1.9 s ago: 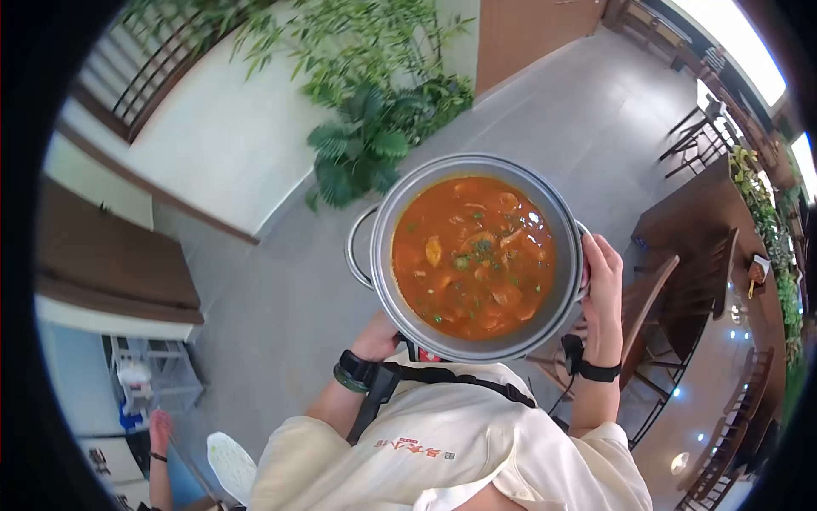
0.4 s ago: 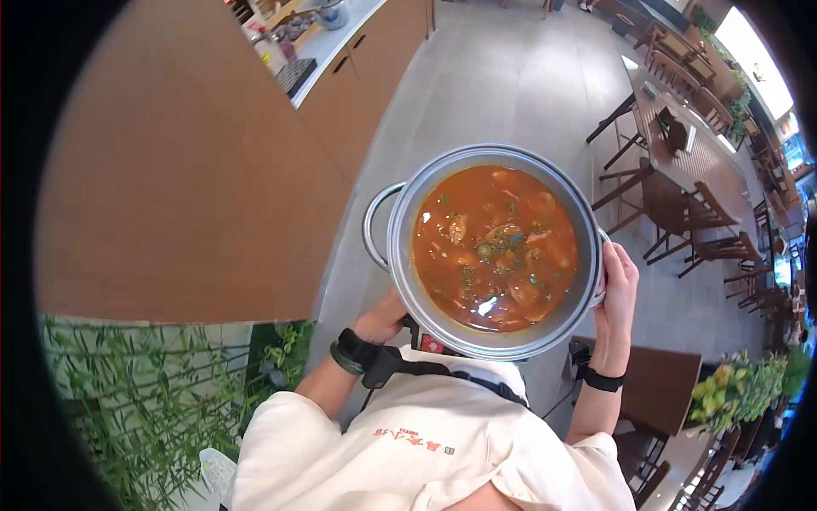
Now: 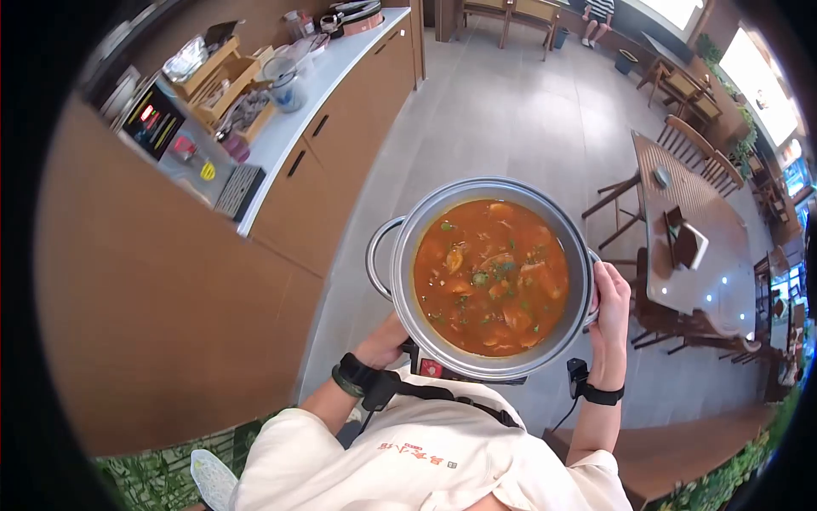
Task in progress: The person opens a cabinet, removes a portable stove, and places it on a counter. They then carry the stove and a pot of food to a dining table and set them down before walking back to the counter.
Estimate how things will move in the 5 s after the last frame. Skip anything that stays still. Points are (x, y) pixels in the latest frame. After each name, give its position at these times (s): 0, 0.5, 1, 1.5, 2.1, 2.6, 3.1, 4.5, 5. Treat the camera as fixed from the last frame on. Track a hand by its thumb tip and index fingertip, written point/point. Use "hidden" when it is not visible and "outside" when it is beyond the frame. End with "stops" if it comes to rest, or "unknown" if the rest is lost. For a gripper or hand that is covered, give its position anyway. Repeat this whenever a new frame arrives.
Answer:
steel pot of red soup: (492, 277) (521, 76) (516, 21) outside outside outside outside outside outside
portable gas stove: (449, 373) (503, 109) (514, 37) (503, 3) outside outside outside outside outside
left hand: (427, 316)/(435, 302) (484, 94)/(486, 99) (500, 25)/(496, 32) outside/(486, 3) outside outside outside outside outside/(277, 1)
right hand: (602, 262)/(591, 273) (582, 68)/(576, 72) (552, 16)/(549, 19) outside outside outside outside outside outside

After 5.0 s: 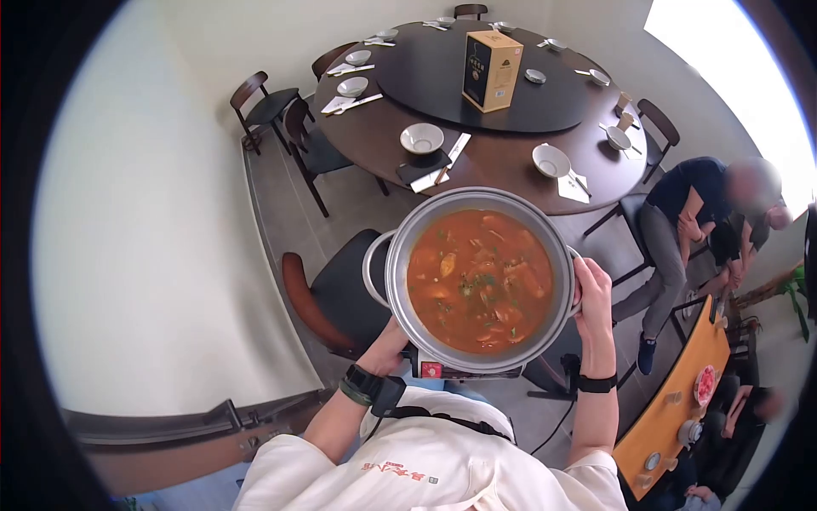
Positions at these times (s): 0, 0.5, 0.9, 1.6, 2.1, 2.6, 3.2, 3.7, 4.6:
steel pot of red soup: (480, 281) (480, 183) (500, 137) (546, 82) (560, 77) (557, 83) (550, 94) (546, 93) (544, 84)
portable gas stove: (454, 372) (464, 269) (495, 209) (540, 133) (554, 121) (547, 118) (538, 124) stops
gold and navy liquor box: (492, 72) (492, 72) (492, 72) (492, 72) (492, 72) (492, 72) (492, 72) (492, 72) (469, 59)
left hand: (426, 318)/(428, 305) (435, 212)/(439, 211) (463, 158)/(463, 162) (521, 95)/(521, 98) (540, 89)/(538, 91) (539, 93)/(537, 96) (532, 101)/(527, 107) (531, 98)/(525, 101) (488, 98)/(483, 93)
right hand: (583, 257)/(572, 272) (565, 165)/(558, 177) (571, 121)/(564, 129) (598, 80)/(595, 87) (604, 79)/(599, 81) (596, 80)/(592, 83) (586, 90)/(583, 92) (583, 89)/(580, 91) (580, 85)/(577, 89)

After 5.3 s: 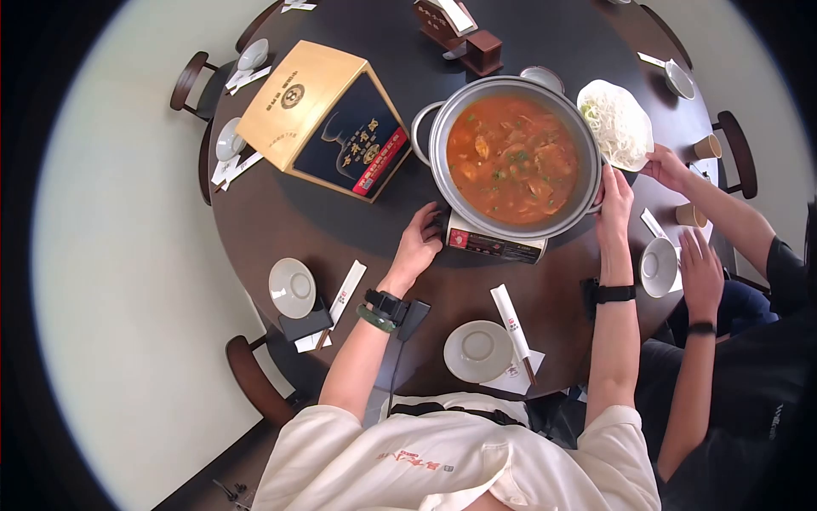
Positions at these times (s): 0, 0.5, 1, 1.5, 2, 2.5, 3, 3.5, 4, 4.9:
left hand: (439, 243)/(434, 204) (432, 249)/(429, 213) (405, 275)/(404, 243) (376, 379)/(394, 360) (383, 328)/(388, 288) (367, 379)/(382, 341) (431, 395)/(424, 395) outside outside outside
right hand: (609, 165)/(598, 177) (611, 163)/(597, 173) (659, 217)/(641, 213) outside/(558, 505) outside outside outside outside outside outside

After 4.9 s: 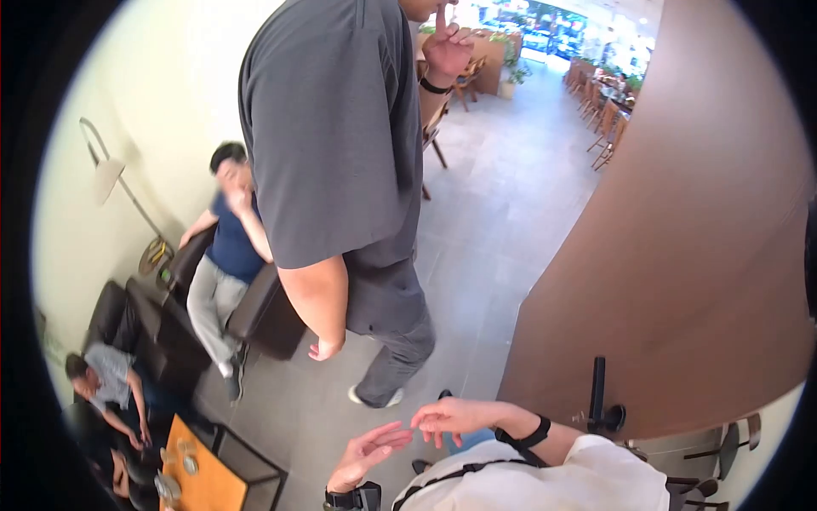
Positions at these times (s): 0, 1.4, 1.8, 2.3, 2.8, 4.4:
left hand: (394, 450)/(400, 425) (465, 205)/(469, 207) (415, 240)/(411, 240) (470, 160)/(470, 161) (507, 128)/(507, 130) (530, 90)/(530, 91)
right hand: (425, 426)/(415, 427) (506, 208)/(502, 213) (521, 157)/(518, 163) (559, 148)/(557, 153) (569, 141)/(568, 143) (569, 50)/(568, 50)

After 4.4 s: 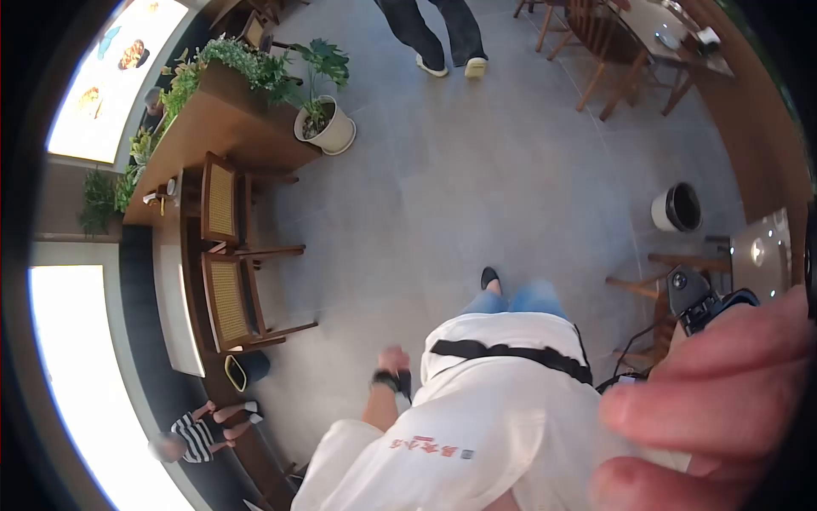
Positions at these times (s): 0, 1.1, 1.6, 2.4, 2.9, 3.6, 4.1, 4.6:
left hand: (400, 352)/(402, 350) (342, 48)/(344, 50) (322, 14)/(324, 16) outside outside outside outside outside
right hand: (622, 436)/(600, 465) outside outside outside outside outside outside outside

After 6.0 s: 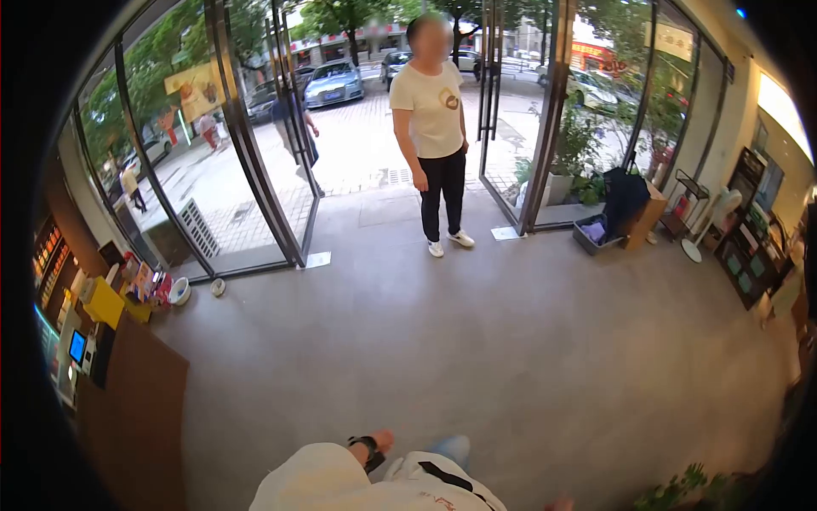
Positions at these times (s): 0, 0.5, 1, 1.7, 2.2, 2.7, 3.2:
left hand: (394, 448)/(390, 450) (475, 371)/(472, 373) (537, 352)/(536, 358) (625, 357)/(621, 357) (654, 339)/(651, 341) (721, 325)/(719, 326) (725, 364)/(723, 365)
right hand: (561, 498)/(559, 499) (630, 413)/(627, 415) (635, 379)/(631, 384) (730, 352)/(733, 349) (787, 348)/(790, 352) unknown

